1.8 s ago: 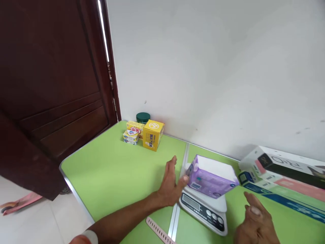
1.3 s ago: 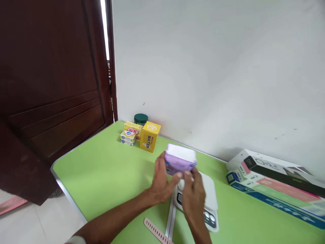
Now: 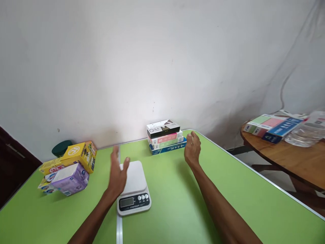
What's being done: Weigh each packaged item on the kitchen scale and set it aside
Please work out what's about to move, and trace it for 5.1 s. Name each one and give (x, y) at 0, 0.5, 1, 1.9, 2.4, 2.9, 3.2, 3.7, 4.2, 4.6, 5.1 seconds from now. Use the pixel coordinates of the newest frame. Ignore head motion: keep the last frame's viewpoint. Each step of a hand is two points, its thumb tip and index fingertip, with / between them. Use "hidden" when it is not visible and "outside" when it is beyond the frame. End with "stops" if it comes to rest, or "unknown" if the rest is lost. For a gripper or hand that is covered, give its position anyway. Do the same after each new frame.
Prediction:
black and white R&O box: (164, 129) (164, 131) (133, 170) (132, 179) (59, 208) (50, 201) (42, 204) stops
pink toothpaste box: (167, 138) (167, 138) (167, 138) (167, 138) (167, 138) (167, 138) (167, 138) (167, 138) (162, 139) (129, 170) (130, 175)
left hand: (128, 156)/(117, 145) (159, 133)/(147, 131) (118, 181)/(115, 168) (115, 195)/(109, 180) (43, 220)/(32, 213) (44, 210)/(28, 205) (31, 213)/outside (149, 152)/(139, 144) (154, 140)/(142, 137) (110, 177)/(108, 168) (88, 187)/(98, 177)
right hand: (190, 134)/(189, 131) (181, 125)/(175, 127) (149, 173)/(147, 163) (149, 181)/(152, 174) (71, 217)/(87, 193) unknown

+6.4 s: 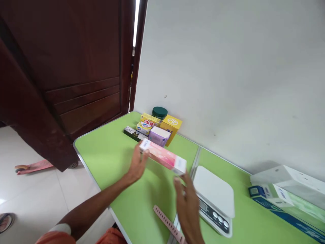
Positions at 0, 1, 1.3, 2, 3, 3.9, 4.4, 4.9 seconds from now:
pink toothpaste box: (162, 157) (136, 131) stops
light green toothpaste box: (302, 207) (302, 207) (302, 207) outside (221, 186) (219, 190) (132, 132) (135, 126)
left hand: (147, 149)/(144, 141) (128, 127)/(120, 121) (181, 162)/(174, 141) (319, 208)/(277, 180) (191, 171)/(184, 158) (200, 190)/(188, 163) (124, 129)/(117, 121) (129, 123)/(123, 117)
right hand: (176, 177)/(181, 169) (154, 166)/(159, 152) (315, 243)/(323, 238) outside (284, 238)/(259, 219) (254, 226)/(250, 215) (139, 150)/(147, 142) (138, 136)/(147, 130)

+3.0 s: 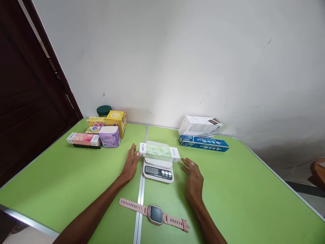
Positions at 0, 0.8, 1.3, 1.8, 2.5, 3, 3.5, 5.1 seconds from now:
light green toothpaste box: (159, 151) (157, 155) (74, 146) (82, 137) stops
blue toothpaste box: (204, 143) (204, 143) (204, 143) (204, 143) (204, 143) (200, 141) (206, 148) (166, 150)
left hand: (137, 152)/(134, 144) (143, 164)/(134, 147) (62, 147)/(53, 142) (73, 137)/(66, 133) (157, 150)/(149, 135) (202, 137)/(189, 133) (202, 143)/(184, 133) (145, 150)/(135, 140)
right hand: (191, 163)/(184, 159) (177, 167)/(179, 160) (84, 161)/(96, 147) (83, 146)/(94, 135) (216, 157)/(219, 154) (235, 140)/(229, 139) (241, 159)/(232, 154) unknown

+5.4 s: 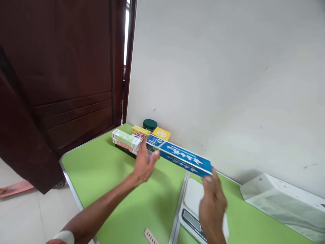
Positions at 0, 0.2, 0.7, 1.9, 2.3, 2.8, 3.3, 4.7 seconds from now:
blue toothpaste box: (179, 156) (149, 138) (143, 139) stops
white carton with brown squares: (284, 203) (284, 203) (284, 203) (293, 201) (301, 217) (226, 193) (213, 192) (163, 172)
left hand: (157, 151)/(148, 137) (132, 133)/(130, 128) (127, 136)/(120, 128) (298, 213)/(267, 182) (293, 224)/(268, 190) (213, 200)/(209, 175) (175, 175)/(176, 171) (147, 161)/(147, 150)
right hand: (207, 176)/(210, 168) (168, 148)/(170, 143) unknown

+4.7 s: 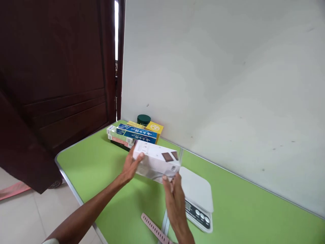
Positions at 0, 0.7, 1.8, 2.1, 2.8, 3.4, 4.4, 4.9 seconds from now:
blue toothpaste box: (137, 134) (137, 134) (147, 131) (190, 165) (194, 182) (194, 182) (259, 196) (265, 193)
white carton with brown squares: (156, 162) (119, 149) (115, 146) stops
left hand: (142, 153)/(141, 143) (102, 138)/(106, 134) (134, 131)/(137, 124) (173, 162)/(174, 149) unknown
right hand: (165, 176)/(169, 165) (127, 163)/(134, 150) (161, 142)/(164, 134) (213, 181)/(215, 168) (254, 216)/(235, 203) (256, 219)/(233, 205) (299, 213)/outside unknown

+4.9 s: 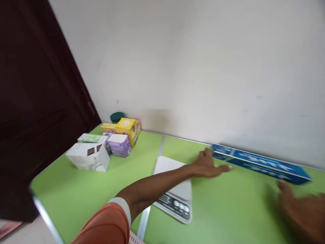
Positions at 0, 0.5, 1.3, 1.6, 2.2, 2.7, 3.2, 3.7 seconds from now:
white carton with brown squares: (89, 157) (89, 157) (91, 166) (119, 162) (171, 165) (170, 164) (167, 164) (196, 147)
left hand: (240, 169)/(206, 145) (94, 163)/(91, 146) (75, 171)/(77, 165) (101, 175)/(99, 160) (152, 173)/(147, 155) (135, 163)/(139, 157) (153, 167)/(148, 145) (185, 153)/(178, 133)

